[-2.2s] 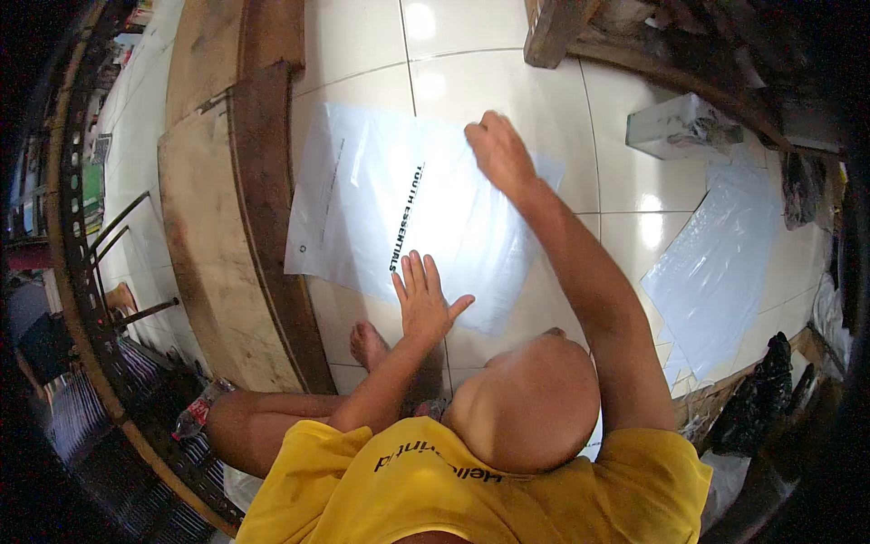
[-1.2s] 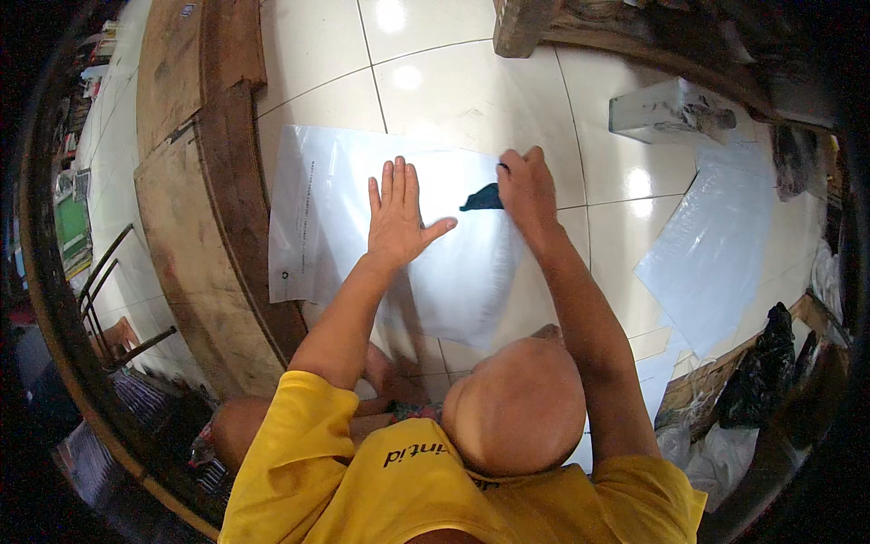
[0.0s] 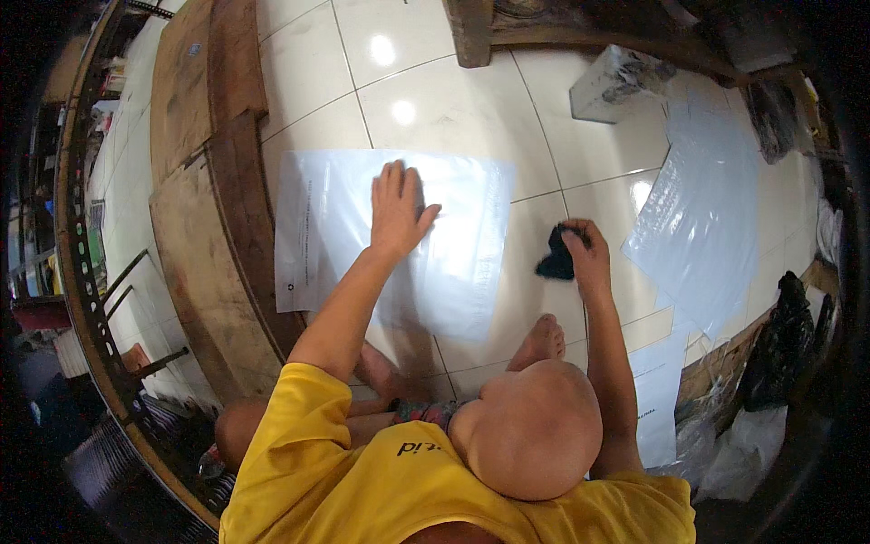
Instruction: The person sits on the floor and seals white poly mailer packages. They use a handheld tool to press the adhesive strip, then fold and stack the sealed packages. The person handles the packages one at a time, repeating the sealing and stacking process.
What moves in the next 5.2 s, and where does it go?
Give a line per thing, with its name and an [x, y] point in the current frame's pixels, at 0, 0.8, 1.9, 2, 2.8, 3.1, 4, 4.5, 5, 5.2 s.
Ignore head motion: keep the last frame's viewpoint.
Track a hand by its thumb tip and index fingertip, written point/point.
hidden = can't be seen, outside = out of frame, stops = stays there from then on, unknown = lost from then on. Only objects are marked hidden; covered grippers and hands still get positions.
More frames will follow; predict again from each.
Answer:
white printed poly mailer: [394, 239] [443, 244] [600, 391] [607, 390] hidden hidden hidden hidden hidden hidden
white printed poly mailer: hidden hidden hidden hidden hidden hidden hidden hidden [334, 153] [388, 182]
dark teal cloth: [559, 254] [536, 268] [624, 477] [632, 476] [625, 193] [741, 206] [631, 191] [680, 135] [551, 226] [554, 238]
left hand: [432, 206]/[409, 169] [521, 196]/[534, 184] [398, 162]/[409, 146] [390, 161]/[402, 145] unknown
right hand: [566, 237]/[564, 225] [520, 264]/[521, 268] [620, 466]/[620, 467] [626, 460]/[628, 461] [611, 175]/[605, 162] [721, 182]/[717, 169] [605, 132]/[604, 136] [646, 84]/[628, 72] [521, 242]/[516, 209] [535, 251]/[532, 218]

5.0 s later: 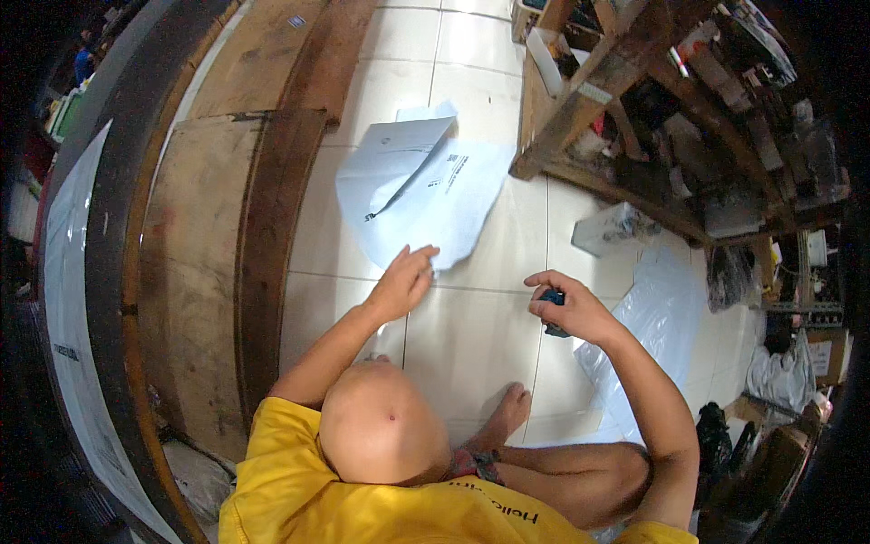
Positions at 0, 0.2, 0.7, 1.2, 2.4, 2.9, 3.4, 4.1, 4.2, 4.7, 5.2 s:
white printed poly mailer: [415, 190] [433, 234] [403, 259] [377, 239] [394, 280] stops
dark teal cloth: [553, 307] [541, 322] [490, 315] [463, 295] [428, 264] [434, 274] [432, 283] [435, 264] [434, 271] [436, 264] [426, 293]
left hand: [428, 273]/[429, 266] [443, 334]/[451, 323] [401, 297]/[389, 258] [417, 293]/[390, 260] [415, 253]/[434, 236] unknown
right hand: [531, 311]/[530, 290] [525, 327]/[529, 303] [482, 304]/[491, 295] [466, 275]/[463, 272] [429, 271]/[429, 261] [433, 283]/[434, 277] [431, 285]/[433, 279] [435, 266]/[440, 264] [434, 276]/[440, 275] [436, 269]/[440, 266] [427, 300]/[425, 292]

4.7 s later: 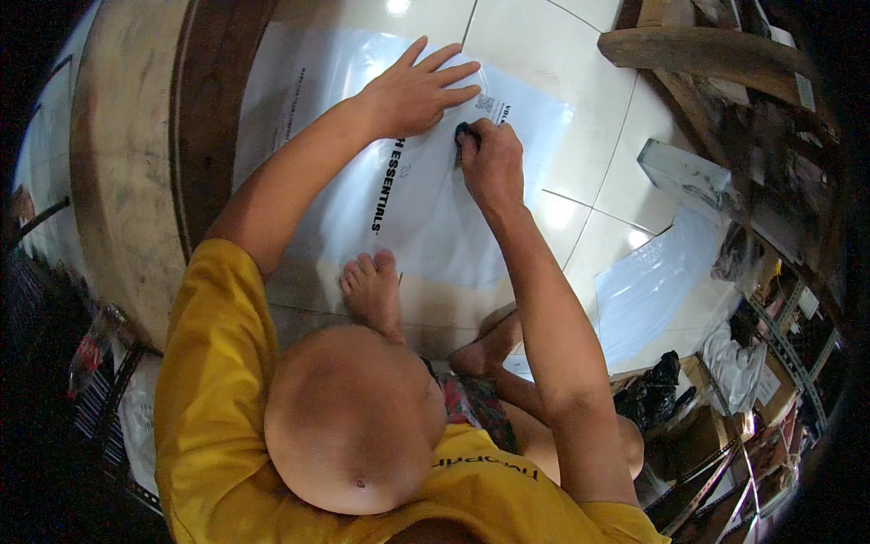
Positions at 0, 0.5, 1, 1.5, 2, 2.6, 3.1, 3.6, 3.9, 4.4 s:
white printed poly mailer: [400, 160] [400, 151] [397, 151] [390, 149] [388, 148] [388, 151] [386, 143] [390, 139] [395, 140] [406, 141]
dark teal cloth: [465, 133] [446, 175] [427, 278] [423, 209] [434, 195] [477, 317] [547, 337] [537, 338] [537, 334] [539, 328]
left hand: [436, 102]/[473, 88] [443, 103]/[473, 85] [447, 107]/[473, 86] [443, 109]/[474, 86] [437, 106]/[467, 82] [382, 98]/[395, 52] [273, 169]/[234, 152] [271, 168]/[250, 160] [269, 170]/[257, 164] [282, 177]/[271, 178]
right hand: [464, 141]/[469, 137] [446, 186]/[444, 173] [433, 293]/[422, 281] [431, 221]/[424, 211] [437, 213]/[434, 200] [476, 321]/[473, 315] [545, 341]/[540, 334] [534, 338]/[530, 333] [536, 335]/[531, 328] [536, 329]/[532, 326]

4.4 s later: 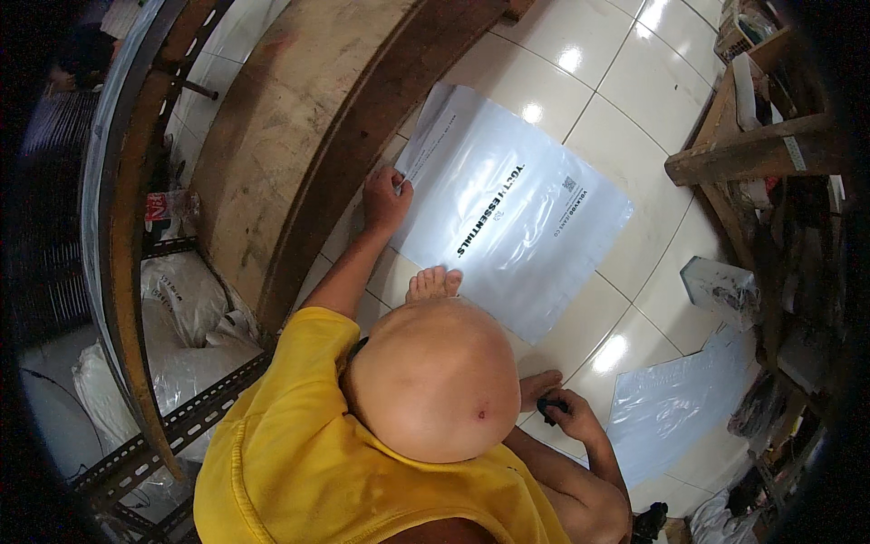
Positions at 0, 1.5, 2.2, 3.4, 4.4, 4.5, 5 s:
white printed poly mailer: [503, 211] hidden [176, 163] [108, 203] stops
dark teal cloth: [551, 408] [538, 351] [564, 296] [630, 364] [725, 360] [743, 371] [664, 313]
right hand: [548, 408]/[545, 405] [535, 353]/[534, 345] [559, 297]/[558, 291] [632, 354]/[624, 349] [724, 352]/[725, 341] [743, 365]/[745, 354] [661, 311]/[663, 302]

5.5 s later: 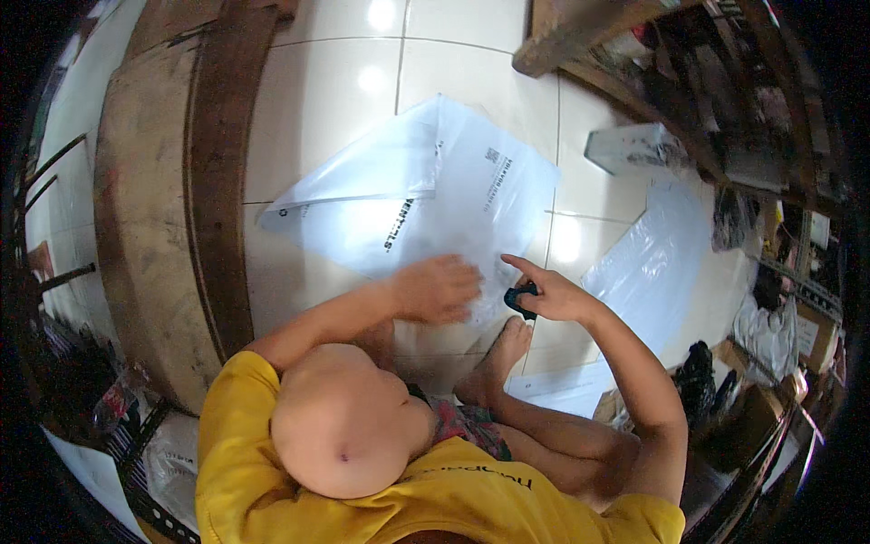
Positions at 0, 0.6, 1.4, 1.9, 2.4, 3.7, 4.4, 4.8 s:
white printed poly mailer: [428, 204] [422, 207] [425, 203] [424, 205] [412, 188] [407, 199] stops
dark teal cloth: [522, 299] [501, 312] [499, 320] [500, 320] [501, 322] [492, 316] [467, 307] [480, 302]
left hand: [460, 302]/[472, 286] [362, 160]/[365, 147] [338, 183]/[344, 148] [329, 173]/[331, 152] [264, 105]/[270, 101] [430, 343]/[446, 317] stops
right hand: [521, 301]/[506, 256] [503, 319]/[492, 269] [503, 328]/[497, 277] [501, 328]/[494, 279] [503, 327]/[496, 278] [493, 324]/[493, 312] [476, 318]/[476, 310] [488, 315]/[488, 305]

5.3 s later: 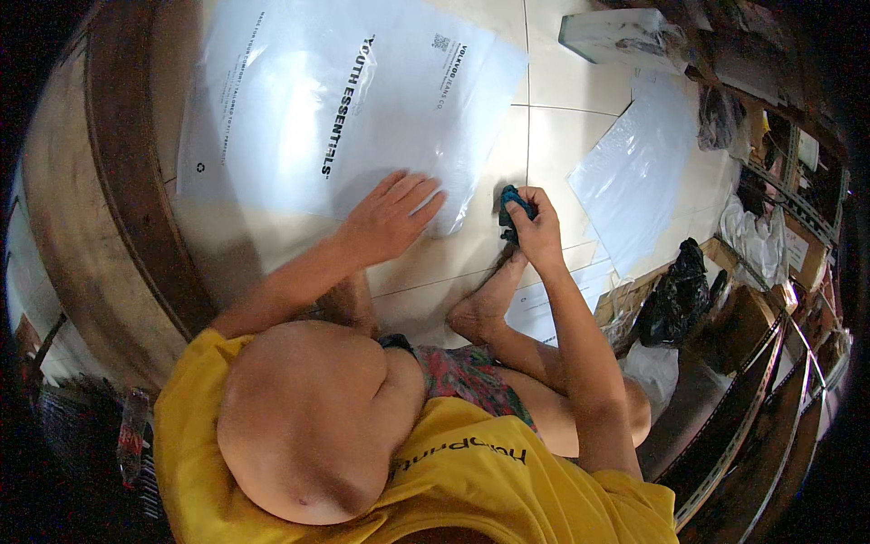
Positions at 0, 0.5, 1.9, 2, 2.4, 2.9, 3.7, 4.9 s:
dark teal cloth: [514, 212] [448, 242] [466, 38] [459, 42] [515, 83] [652, 163] [716, 25] hidden
rectangular metal can: [621, 38] [621, 38] [621, 38] [621, 38] [621, 38] [621, 38] [621, 38] outside
left hand: [418, 229]/[434, 200] [451, 188]/[472, 164] [389, 86]/[377, 36] [390, 90]/[376, 39] [389, 91]/[375, 39] [368, 96]/[363, 49] [257, 291]/[242, 273] [278, 339]/[267, 327]
right hand: [506, 206]/[510, 201] [452, 245]/[454, 237] [472, 44]/[466, 32] [467, 46]/[460, 37] [524, 90]/[515, 82] [653, 148]/[652, 136] [723, 17]/[719, 9] [744, 36]/[750, 21]

